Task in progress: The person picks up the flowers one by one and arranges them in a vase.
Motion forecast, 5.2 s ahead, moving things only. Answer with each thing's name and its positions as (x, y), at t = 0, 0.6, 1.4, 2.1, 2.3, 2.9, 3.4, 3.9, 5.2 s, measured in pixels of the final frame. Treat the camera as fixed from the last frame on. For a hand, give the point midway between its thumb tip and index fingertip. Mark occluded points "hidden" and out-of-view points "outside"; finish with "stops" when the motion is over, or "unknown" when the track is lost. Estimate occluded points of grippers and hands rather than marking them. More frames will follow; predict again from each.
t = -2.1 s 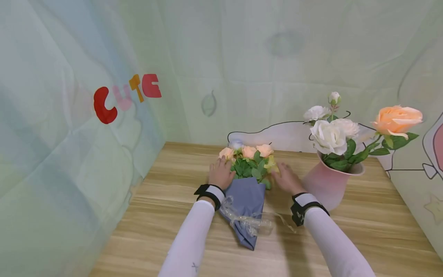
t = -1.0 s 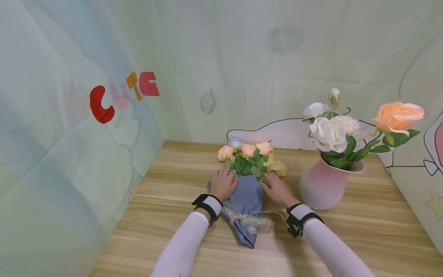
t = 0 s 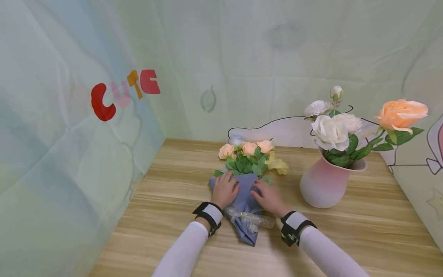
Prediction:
sheer cream ribbon: (250, 219) (250, 219) (242, 216) stops
left hand: (230, 182) (231, 185) (230, 187) (230, 193) (231, 198) (229, 210) (231, 213) (231, 215) (228, 215)
right hand: (243, 188) (238, 199) (234, 211) (233, 213) (233, 213) (234, 213) stops

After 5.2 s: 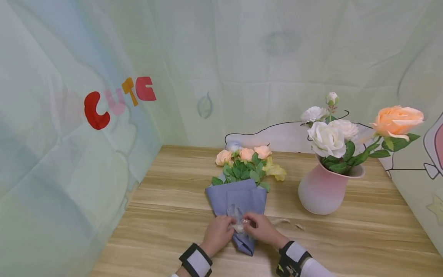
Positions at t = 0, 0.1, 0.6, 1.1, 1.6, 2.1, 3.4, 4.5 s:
sheer cream ribbon: (239, 224) (239, 225) (240, 224) (242, 223) (244, 223) (249, 222) (276, 224) (315, 230)
left hand: (225, 223) (225, 223) (218, 216) (209, 209) (195, 203) (222, 213) (229, 225) (223, 217)
right hand: (234, 222) (233, 224) (239, 228) (242, 226) (242, 225) (242, 226) (272, 213) (258, 210)

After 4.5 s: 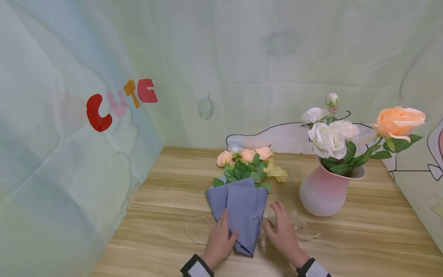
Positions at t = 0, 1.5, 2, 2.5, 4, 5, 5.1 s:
blue wrapping paper: (241, 213) (250, 219) (250, 219) (250, 219) (247, 221) (242, 220) (242, 220)
left hand: (224, 218) (230, 228) (230, 228) (231, 228) (205, 227) (170, 227) (167, 229)
right hand: (259, 211) (267, 244) (266, 246) (266, 246) (253, 241) (244, 241) (244, 241)

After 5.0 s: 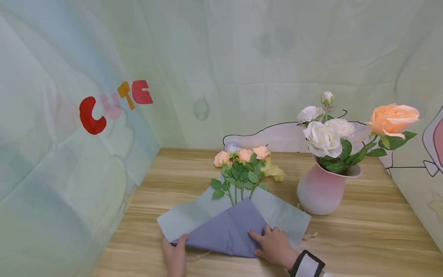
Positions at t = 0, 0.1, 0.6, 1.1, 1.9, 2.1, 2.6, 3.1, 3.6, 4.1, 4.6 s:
left hand: (168, 229) (165, 231) (159, 237) (159, 235) (197, 210) (211, 215) (210, 222) (207, 226) (200, 230) (199, 234) (200, 227)
right hand: (242, 241) (242, 241) (243, 241) (242, 241) (244, 240) (246, 237) (252, 230) (256, 226) (256, 227) (256, 229) (255, 223)

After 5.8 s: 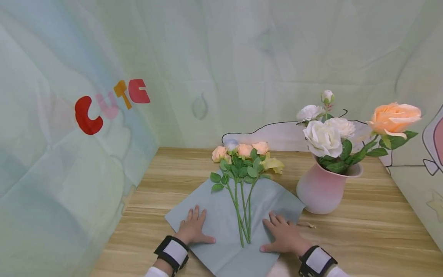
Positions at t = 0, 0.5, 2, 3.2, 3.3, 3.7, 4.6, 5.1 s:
yellow flower: (271, 164) (271, 164) (271, 164) (271, 164) (272, 164) (273, 163) (274, 163) (266, 156)
peach rose with leafy stem: (260, 148) (260, 148) (260, 148) (260, 148) (261, 148) (262, 147) (260, 147) (251, 144)
left hand: (203, 223) (201, 219) (217, 220) (220, 225) unknown
right hand: (253, 231) (250, 231) (252, 218) (243, 203) (243, 203) (244, 206) (248, 205) (252, 206)

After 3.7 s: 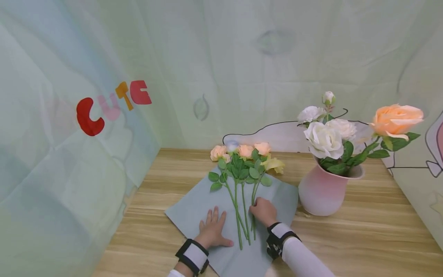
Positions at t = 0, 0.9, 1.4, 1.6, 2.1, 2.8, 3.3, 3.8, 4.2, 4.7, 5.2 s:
yellow flower: (273, 165) (275, 165) (266, 157) (260, 155) (234, 160) (237, 153) (235, 152) (251, 147) (257, 146) (259, 144) (270, 147)
peach rose with leafy stem: (262, 148) (260, 148) (251, 145) (244, 146) hidden hidden hidden (234, 159) (237, 158) stops
right hand: (245, 207) (249, 206) (253, 208) (254, 208) (256, 206) (254, 204) (252, 201) (253, 200) (252, 201) (250, 202) (248, 205)

